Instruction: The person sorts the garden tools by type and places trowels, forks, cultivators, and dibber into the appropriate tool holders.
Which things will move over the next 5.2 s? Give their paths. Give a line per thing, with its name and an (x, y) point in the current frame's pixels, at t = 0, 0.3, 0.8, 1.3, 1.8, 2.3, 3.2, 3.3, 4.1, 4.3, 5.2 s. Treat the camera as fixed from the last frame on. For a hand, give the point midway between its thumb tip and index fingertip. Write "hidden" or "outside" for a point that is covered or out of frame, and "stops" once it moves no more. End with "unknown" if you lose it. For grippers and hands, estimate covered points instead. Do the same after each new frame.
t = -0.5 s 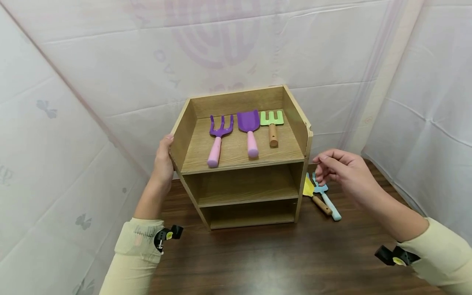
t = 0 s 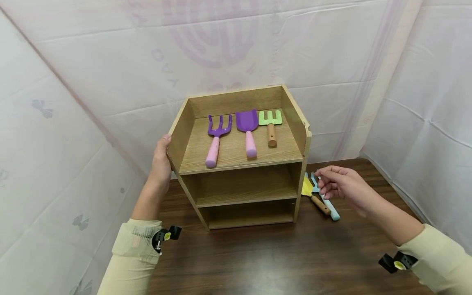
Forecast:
right hand: (313, 175) (311, 180) (317, 185) (317, 195) (322, 191) (327, 191) (325, 200) stops

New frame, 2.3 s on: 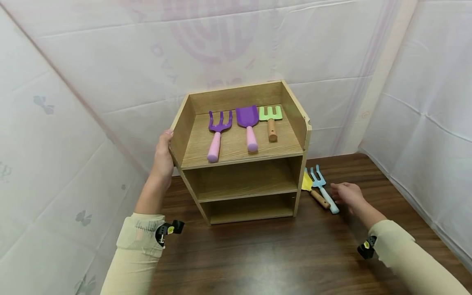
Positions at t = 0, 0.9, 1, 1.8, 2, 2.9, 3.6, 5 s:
light blue hand cultivator: (322, 189) (323, 189) (323, 189) (327, 189) (328, 190) (328, 189) (329, 190) (333, 175)
right hand: (327, 186) (324, 195) (325, 196) (324, 195) (324, 196) (325, 195) (326, 194) (329, 179)

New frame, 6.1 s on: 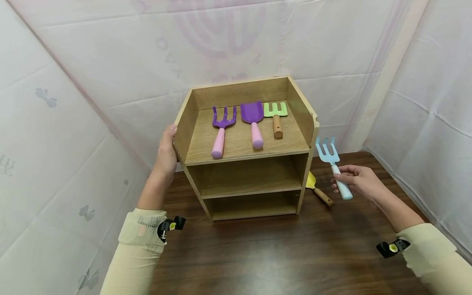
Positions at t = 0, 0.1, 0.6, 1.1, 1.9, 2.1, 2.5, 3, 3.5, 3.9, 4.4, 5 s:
light blue hand cultivator: (335, 169) (335, 169) (344, 168) (346, 169) (349, 171) (350, 171) (355, 174) (357, 172) (354, 163) (351, 154) (349, 138) (337, 136)
right hand: (331, 173) (332, 173) (340, 172) (343, 172) (346, 174) (346, 174) (350, 178) (351, 175) (349, 168) (345, 161) (345, 148) (333, 149)

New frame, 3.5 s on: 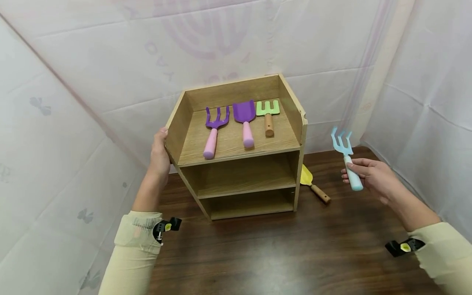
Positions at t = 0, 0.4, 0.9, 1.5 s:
light blue hand cultivator: (347, 159) (342, 151) (337, 135) (323, 133)
right hand: (342, 164) (337, 157) (334, 144) (320, 146)

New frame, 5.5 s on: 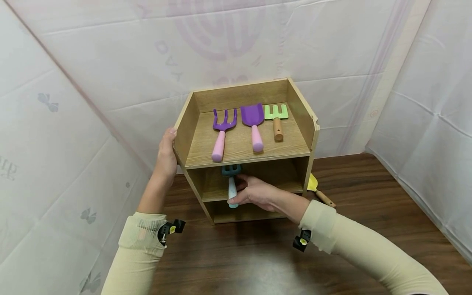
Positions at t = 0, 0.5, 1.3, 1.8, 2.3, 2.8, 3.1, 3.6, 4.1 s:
light blue hand cultivator: (232, 180) (231, 178) (227, 174) (227, 171) stops
right hand: (227, 188) (225, 188) (224, 188) (222, 188) (223, 186) (224, 185) (227, 183) (253, 200) (289, 206)

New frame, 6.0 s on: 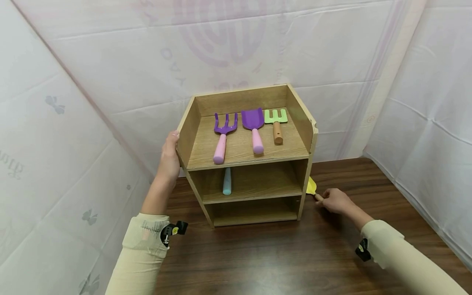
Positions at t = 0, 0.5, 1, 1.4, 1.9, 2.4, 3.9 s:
yellow trowel with wooden handle: (316, 195) (316, 196) (318, 195) (318, 195) (321, 194) (319, 183) (331, 136)
right hand: (315, 202) (316, 207) (316, 205) (316, 204) (317, 204) (316, 194) (322, 156)

